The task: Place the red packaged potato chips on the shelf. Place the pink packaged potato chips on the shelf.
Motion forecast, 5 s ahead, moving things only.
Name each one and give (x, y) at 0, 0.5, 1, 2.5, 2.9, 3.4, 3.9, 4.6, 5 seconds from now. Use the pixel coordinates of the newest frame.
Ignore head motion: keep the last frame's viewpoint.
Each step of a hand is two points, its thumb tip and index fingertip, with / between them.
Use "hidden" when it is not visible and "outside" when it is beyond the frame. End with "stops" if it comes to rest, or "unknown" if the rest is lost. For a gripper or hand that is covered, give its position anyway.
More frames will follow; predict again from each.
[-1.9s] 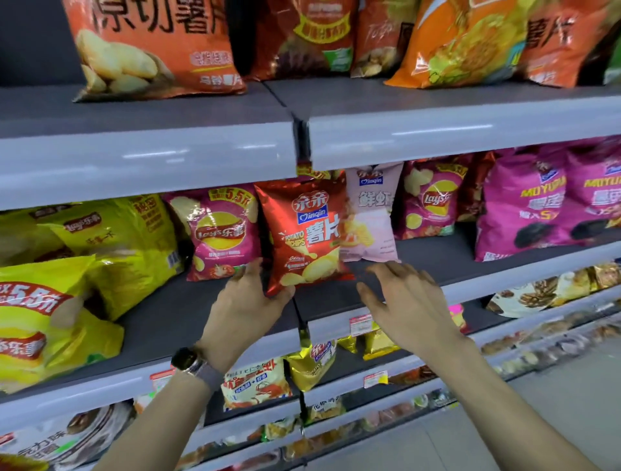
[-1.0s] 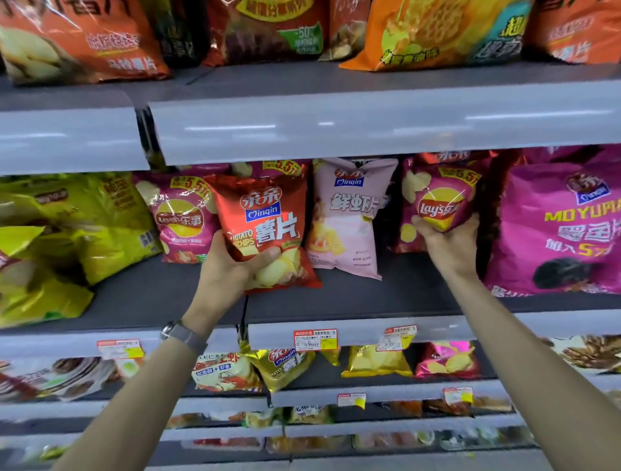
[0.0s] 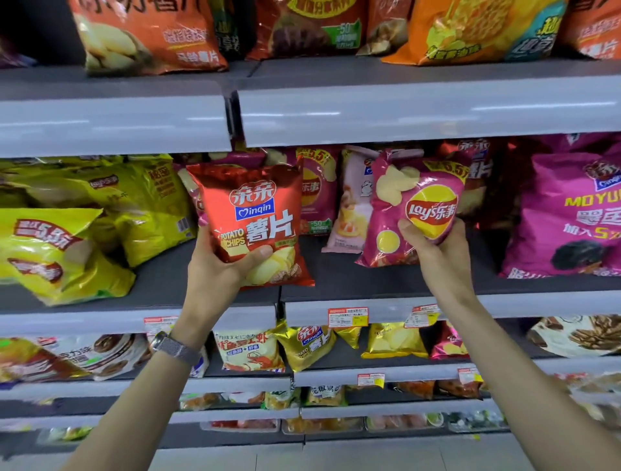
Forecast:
red Qinqin potato chips bag: (252, 225) (150, 248) (190, 252) (481, 190) (481, 192) (492, 186) stops
magenta Lay's chips bag: (415, 209) (297, 219) (303, 220) (286, 229) stops
pink Moyupian snack bag: (572, 216) (572, 216) (572, 216) (572, 216) (572, 216) (572, 216) (572, 216) (553, 212) (560, 208)
left hand: (270, 249)/(238, 225) (174, 274)/(148, 246) (211, 281)/(189, 251) (478, 209)/(446, 195) (459, 213)/(435, 191) (453, 255)/(452, 229) (524, 289)/(514, 262) (595, 267)/(531, 221) (620, 246)/(544, 207)
right hand: (401, 223)/(429, 217) (276, 233)/(315, 222) (275, 234)/(340, 222) (453, 255)/(473, 228) (452, 247)/(468, 225) (477, 258)/(475, 260) (599, 297)/(584, 290) outside outside

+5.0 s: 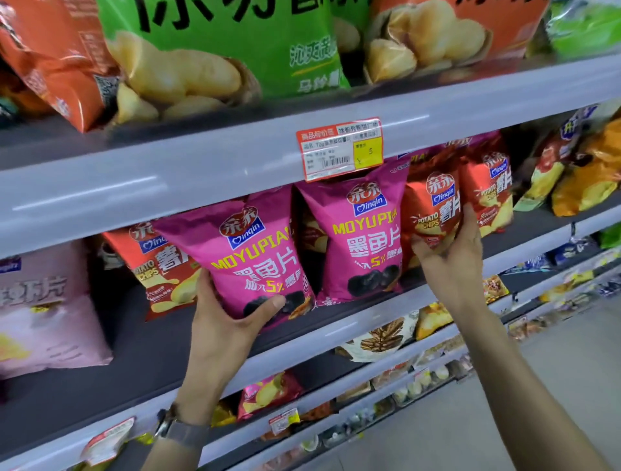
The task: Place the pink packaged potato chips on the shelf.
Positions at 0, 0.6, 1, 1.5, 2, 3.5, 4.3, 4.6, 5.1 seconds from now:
pink Moyupian snack bag: (247, 257) (230, 263) (222, 272) (206, 285) (130, 351) (234, 332) (481, 215) (458, 192) (432, 196)
red Qinqin potato chips bag: (432, 209) (435, 209) (480, 193) (487, 242) (297, 307) (299, 260) stops
left hand: (281, 302)/(229, 261) (277, 291)/(220, 273) (284, 296)/(202, 283) (255, 328)/(187, 299) (173, 405)/(99, 379) (268, 396)/(194, 348) (489, 254)/(435, 215) (464, 228)/(420, 197) (440, 233)/(400, 204)
right hand: (412, 240)/(465, 207) (415, 222)/(451, 194) (461, 204)/(499, 184) (464, 266)/(516, 223) (275, 339)/(335, 276) (301, 349)/(294, 303) (517, 229)/(511, 208) (485, 205)/(482, 191) (454, 213)/(452, 193)

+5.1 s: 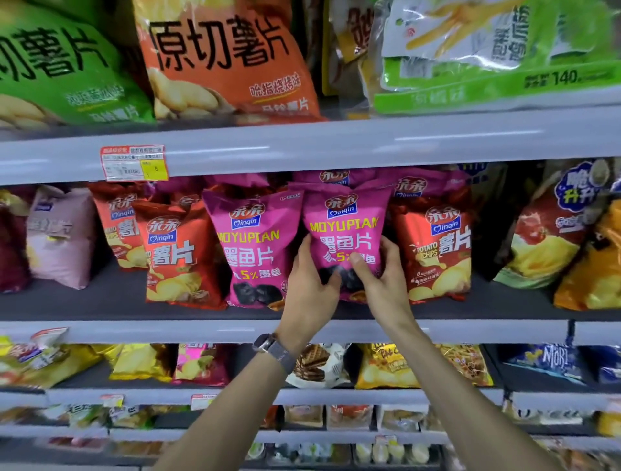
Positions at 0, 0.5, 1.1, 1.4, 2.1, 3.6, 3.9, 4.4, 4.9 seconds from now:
pink Moyupian snack bag: (254, 248) (254, 248) (254, 248) (258, 251) (257, 249) (102, 300) (129, 314) (257, 294) (475, 248)
red Qinqin potato chips bag: (437, 248) (437, 248) (435, 244) (432, 247) (448, 254) (263, 250) (264, 248) (237, 255) (237, 255)
left hand: (339, 271)/(310, 233) (328, 297)/(322, 260) (261, 273)/(210, 243) (265, 271)/(237, 248) (272, 267)/(249, 242) (99, 319)/(89, 292) (119, 336)/(113, 304) (258, 314)/(237, 276) (485, 285)/(440, 238)
right hand: (352, 254)/(372, 236) (398, 263)/(407, 237) (409, 265)/(466, 224) (415, 262)/(465, 230) (421, 274)/(486, 243) (222, 268)/(289, 243) (226, 271)/(291, 247) (265, 332)/(297, 285) (485, 291)/(506, 258)

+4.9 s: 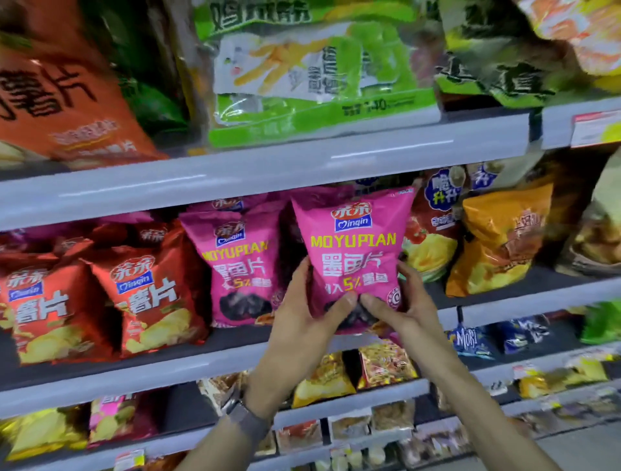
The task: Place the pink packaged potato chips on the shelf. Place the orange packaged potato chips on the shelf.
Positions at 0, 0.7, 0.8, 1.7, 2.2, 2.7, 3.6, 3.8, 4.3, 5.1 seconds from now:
pink Moyupian snack bag: (354, 257) (336, 248) (339, 248) (332, 246) stops
orange Oishi hot and spicy chips bag: (503, 240) (503, 240) (503, 240) (503, 240) (503, 240) (492, 238) (516, 255) (546, 298) (575, 305) (597, 215)
cream potato wedges pouch: (597, 218) (597, 218) (597, 218) (597, 218) (597, 218) (597, 218) outside (557, 208) (485, 216) (458, 240)
left hand: (354, 293)/(321, 253) (345, 302)/(318, 271) (336, 310)/(321, 279) (480, 342)/(469, 321) (563, 327)/(530, 308) (527, 269)/(476, 243) (553, 268)/(514, 261) (586, 313)/(537, 307) (620, 322)/(569, 311) outside/(589, 219)
right hand: (360, 298)/(383, 262) (352, 278)/(362, 249) (356, 281)/(363, 251) (540, 357)/(539, 348) outside outside (605, 248)/(591, 221) (573, 250)/(560, 228) (530, 254)/(517, 227) outside/(610, 224)

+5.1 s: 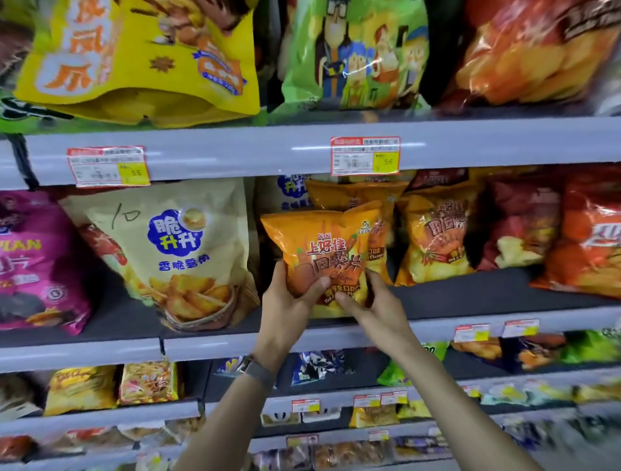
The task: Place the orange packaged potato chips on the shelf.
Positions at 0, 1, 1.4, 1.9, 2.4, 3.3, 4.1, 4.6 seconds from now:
orange Oishi hot and spicy chips bag: (328, 255) (313, 264) stops
orange Oishi hot and spicy chips bag: (437, 233) (437, 233) (437, 233) (437, 233) (431, 229) (434, 239) (424, 264) (436, 259)
dark red Oishi chips bag: (521, 223) (521, 223) (521, 223) (521, 223) (521, 223) (511, 216) (451, 223) (452, 218)
left hand: (327, 281)/(305, 259) (342, 340)/(332, 312) (440, 307)/(422, 281) (461, 276)/(434, 251) (458, 259)/(420, 240) (473, 248)/(424, 232) (464, 280)/(416, 262) (474, 278)/(425, 257)
right hand: (335, 292)/(352, 266) (380, 324)/(388, 306) (455, 297)/(458, 284) (486, 274)/(483, 248) (493, 252)/(498, 227) (503, 249)/(542, 223) (455, 245)/(489, 225) (465, 247)/(479, 229)

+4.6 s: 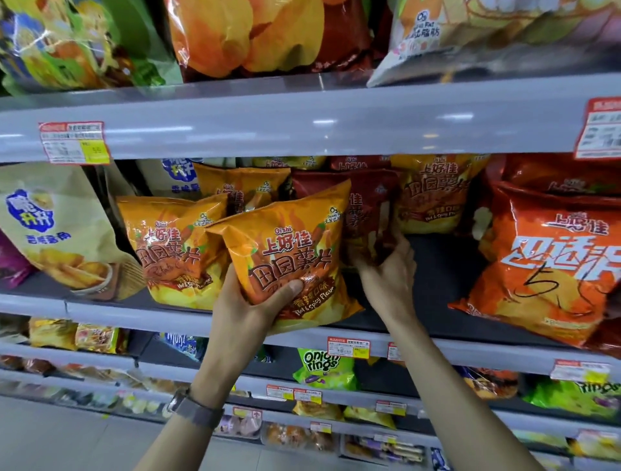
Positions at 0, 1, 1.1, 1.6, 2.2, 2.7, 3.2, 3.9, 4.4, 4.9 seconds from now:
orange Oishi hot and spicy chips bag: (288, 260) (435, 221) (432, 222) (443, 218) (452, 222) stops
dark red Oishi chips bag: (361, 214) (336, 220) stops
orange-red Oishi bag marked 5.5: (548, 264) (548, 264) (548, 264) (548, 264) (548, 264) (548, 264) (548, 264) (554, 265) (539, 263) (438, 262)
red Oishi tomato chips bag: outside outside outside outside outside outside outside outside outside (593, 266)
left hand: (300, 288)/(268, 257) (445, 233)/(393, 213) (439, 241)/(390, 212) (431, 239)/(407, 207) (421, 252)/(417, 230) (391, 381)/(388, 345) outside/(404, 452) (585, 309)/(497, 250) (596, 297)/(505, 245) (491, 298)/(413, 260)
right hand: (350, 249)/(392, 229) (412, 286)/(430, 268) (425, 284)/(429, 265) (429, 271)/(437, 257) (428, 285)/(441, 262) (433, 387)/(435, 360) outside outside outside (613, 303)/outside

